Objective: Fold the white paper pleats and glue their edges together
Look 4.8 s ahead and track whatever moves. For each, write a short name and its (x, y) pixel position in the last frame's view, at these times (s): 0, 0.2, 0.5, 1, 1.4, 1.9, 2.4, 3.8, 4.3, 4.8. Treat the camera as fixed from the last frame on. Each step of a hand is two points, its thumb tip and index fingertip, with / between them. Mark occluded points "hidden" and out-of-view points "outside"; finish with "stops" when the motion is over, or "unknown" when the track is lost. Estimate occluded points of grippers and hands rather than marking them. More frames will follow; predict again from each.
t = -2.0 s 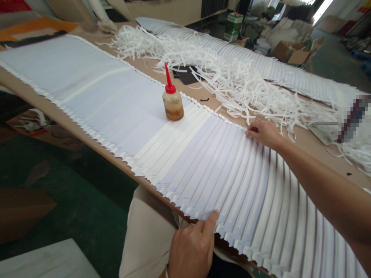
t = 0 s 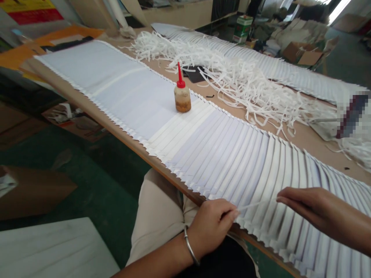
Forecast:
white paper strip: (259, 203) (250, 201) (218, 202) (204, 182) (204, 177) (216, 153) (219, 149) (219, 145) (216, 141) (216, 141)
white paper strip: hidden hidden hidden hidden hidden hidden hidden hidden (222, 96) (285, 86)
left hand: (238, 212)/(239, 226) (225, 212)/(225, 228) (223, 208)/(221, 221) (205, 201)/(209, 208) (204, 201)/(212, 190) (200, 199)/(209, 186) (199, 199)/(209, 187) (196, 198)/(208, 185) (194, 201)/(206, 186) (208, 201)/(219, 194)

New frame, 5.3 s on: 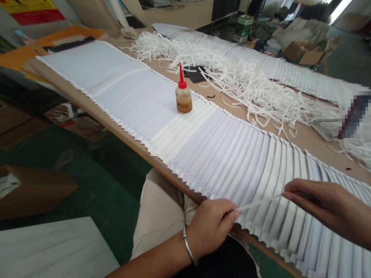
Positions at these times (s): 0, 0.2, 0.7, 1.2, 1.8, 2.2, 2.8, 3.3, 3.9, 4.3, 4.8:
white paper strip: (264, 201) (250, 195) (212, 193) (207, 175) (218, 160) (220, 151) (220, 150) (219, 147) (217, 147) (213, 142) hidden
white paper strip: hidden hidden hidden hidden hidden hidden hidden hidden hidden (231, 98) (264, 196)
left hand: (240, 214)/(240, 227) (219, 211)/(221, 223) (210, 196)/(208, 210) (197, 195)/(202, 196) (197, 195)/(205, 181) (195, 197)/(203, 181) (194, 196)/(203, 181) (194, 195)/(203, 180) (193, 196)/(203, 180) (189, 196)/(197, 176) (257, 203)/(267, 193)

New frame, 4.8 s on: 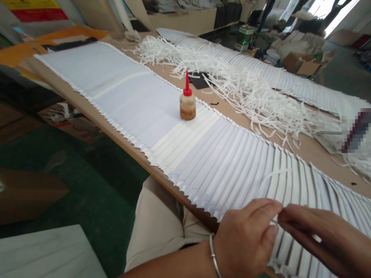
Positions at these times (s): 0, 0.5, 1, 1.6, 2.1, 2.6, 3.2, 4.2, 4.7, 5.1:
white paper strip: (275, 219) (256, 198) (205, 208) (204, 191) (218, 168) (219, 161) (219, 158) (213, 154) hidden hidden
white paper strip: hidden hidden hidden hidden hidden hidden hidden (231, 105) (230, 130) (228, 160)
left hand: (271, 228)/(280, 216) (218, 224)/(220, 235) (206, 211)/(206, 223) (195, 210)/(202, 203) (194, 210)/(202, 195) (192, 208)/(201, 194) (191, 207)/(201, 194) (187, 210)/(198, 196) (190, 214)/(200, 202) (212, 220)/(224, 216)

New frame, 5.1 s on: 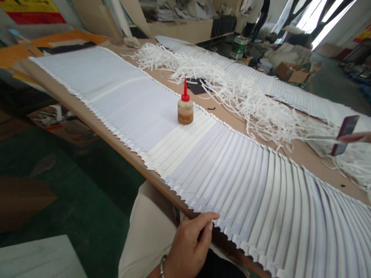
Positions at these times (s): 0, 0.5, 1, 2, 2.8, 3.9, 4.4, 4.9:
white paper strip: (225, 164) (222, 231) (205, 211) (198, 184) (212, 158) (210, 156) stops
left hand: (210, 224)/(221, 220) (223, 231)/(217, 237) (198, 212)/(197, 220) (186, 206)/(194, 190) (185, 210)/(192, 190) (183, 209)/(189, 185) stops

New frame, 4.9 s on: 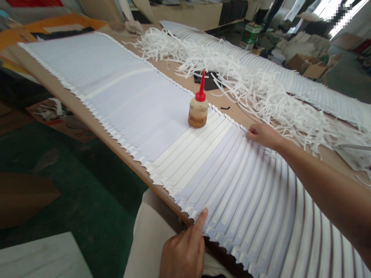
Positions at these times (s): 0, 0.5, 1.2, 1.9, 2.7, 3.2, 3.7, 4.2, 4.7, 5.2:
white paper strip: hidden hidden (254, 215) (214, 230) (206, 198) (225, 168) (224, 165) stops
left hand: (196, 235)/(205, 211) (196, 235)/(205, 211) (227, 230)/(229, 230) (211, 234)/(213, 247) (195, 225)/(203, 203) (192, 226)/(201, 204) (192, 224)/(201, 204) (190, 225)/(201, 204) (190, 224)/(201, 203) (191, 221)/(198, 206)
right hand: (248, 134)/(249, 136) (247, 134)/(250, 137) (255, 204)/(242, 196) (218, 223)/(221, 226) (212, 190)/(216, 196) (240, 146)/(243, 146) (236, 147)/(239, 148) (246, 132)/(250, 134) (244, 132)/(246, 135) (263, 131)/(262, 135)

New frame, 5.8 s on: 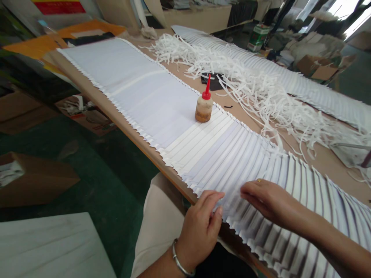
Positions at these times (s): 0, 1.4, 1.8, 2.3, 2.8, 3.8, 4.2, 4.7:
white paper strip: (246, 185) (207, 175) (218, 163) (221, 155) (219, 154) (219, 155) (219, 155) hidden
white paper strip: hidden hidden hidden hidden hidden (244, 111) (265, 134) (230, 201)
left hand: (219, 207)/(227, 197) (193, 193)/(200, 181) (192, 194)/(199, 180) (190, 193)/(197, 179) (190, 193)/(197, 179) (190, 192)/(197, 178) (193, 194)/(199, 186) (228, 204)/(231, 204)
right hand: (243, 195)/(245, 202) (206, 171)/(208, 173) (219, 159)/(221, 161) (232, 137)/(235, 140) (235, 134)/(237, 136) (256, 129)/(257, 131) (270, 154)/(271, 156) (231, 209)/(231, 213)

